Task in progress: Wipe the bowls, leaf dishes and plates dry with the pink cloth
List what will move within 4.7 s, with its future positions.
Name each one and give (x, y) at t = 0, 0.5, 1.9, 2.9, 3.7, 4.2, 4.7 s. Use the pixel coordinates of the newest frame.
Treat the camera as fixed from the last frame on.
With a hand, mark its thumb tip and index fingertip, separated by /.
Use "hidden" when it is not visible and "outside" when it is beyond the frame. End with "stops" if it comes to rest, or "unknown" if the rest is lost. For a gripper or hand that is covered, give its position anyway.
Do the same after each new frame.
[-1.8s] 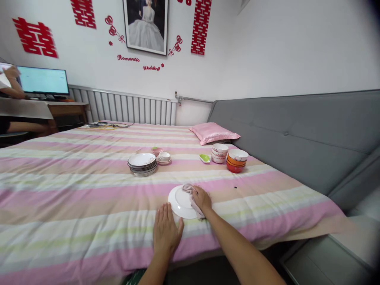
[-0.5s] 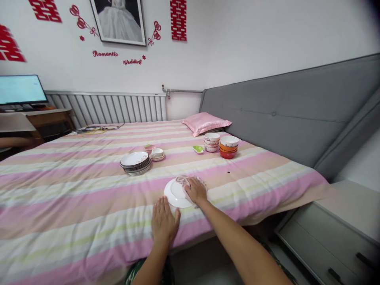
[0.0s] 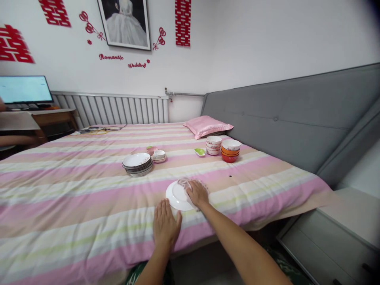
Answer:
pink cloth: (191, 190) (191, 189) (179, 191) (185, 184) (193, 186) (195, 193) (185, 202)
right hand: (188, 188)/(188, 182) (186, 192)/(188, 184) (169, 196)/(167, 193) (179, 183)/(181, 183) (192, 189)/(192, 182) (194, 198)/(194, 189) (187, 212)/(183, 199)

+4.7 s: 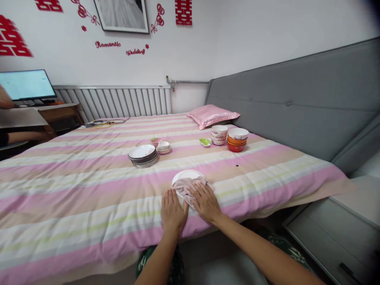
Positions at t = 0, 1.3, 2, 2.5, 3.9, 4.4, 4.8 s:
pink cloth: (190, 191) (184, 178) (195, 173) (199, 185) (196, 187) (194, 182) (195, 182)
right hand: (193, 200)/(188, 188) (177, 177)/(175, 177) (195, 174)/(193, 171) (199, 186)/(197, 181) (185, 197)/(177, 192) (177, 185)/(173, 180) (178, 178)/(175, 174)

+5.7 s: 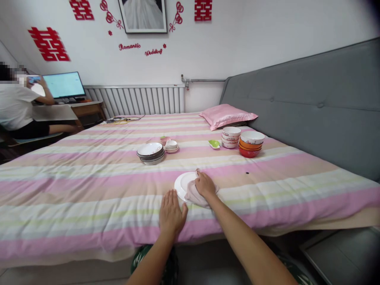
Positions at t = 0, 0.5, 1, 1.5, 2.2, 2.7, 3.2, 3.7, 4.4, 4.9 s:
pink cloth: (199, 192) (199, 193) (199, 192) (195, 195) (191, 190) (187, 186) (187, 187) (189, 189) (194, 185) hidden
right hand: (199, 178)/(197, 171) (197, 183)/(203, 174) (196, 189)/(203, 178) (190, 197)/(191, 185) (181, 191)/(177, 182) (176, 182)/(174, 177) (176, 185)/(175, 179) (183, 189)/(182, 181) (190, 183)/(194, 174) unknown

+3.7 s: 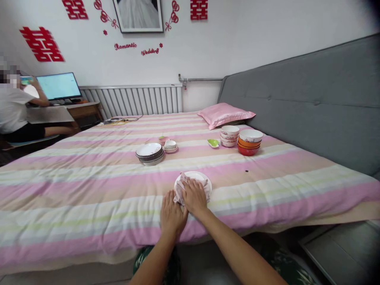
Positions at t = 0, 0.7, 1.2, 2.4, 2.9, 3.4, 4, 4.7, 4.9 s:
pink cloth: (189, 188) (194, 184) hidden (186, 188) (176, 170) (179, 177) (183, 187) (189, 183) (188, 182)
left hand: (185, 205)/(177, 191) (184, 204)/(176, 191) (185, 203)/(176, 191) (204, 196)/(205, 186) (167, 161)/(170, 167) unknown
right hand: (184, 189)/(182, 181) (191, 183)/(194, 174) unknown

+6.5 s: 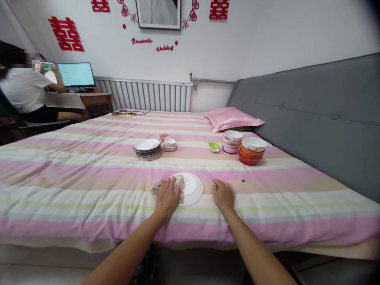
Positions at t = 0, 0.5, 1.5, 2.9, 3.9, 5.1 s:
pink cloth: (169, 186) (170, 195) (178, 179) (165, 188) (178, 190) (165, 180)
left hand: (179, 187)/(175, 178) (184, 202)/(186, 189) (198, 180)/(194, 176) (175, 189)/(170, 183) (194, 199)/(199, 189) (179, 174)/(176, 176)

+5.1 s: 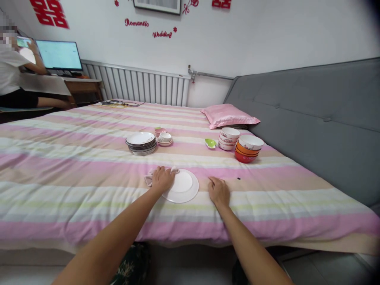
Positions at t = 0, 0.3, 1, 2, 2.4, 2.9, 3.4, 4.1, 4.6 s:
pink cloth: (159, 177) (157, 180) (154, 191) (169, 189) (172, 187) (176, 182) (172, 177) (159, 180) (154, 184)
left hand: (174, 171)/(171, 173) (170, 176)/(167, 174) (167, 198)/(165, 186) (190, 209)/(200, 200) (192, 198)/(199, 195) (198, 186)/(199, 186) (194, 174)/(191, 175) (173, 173)/(172, 174) (170, 182)/(166, 175)

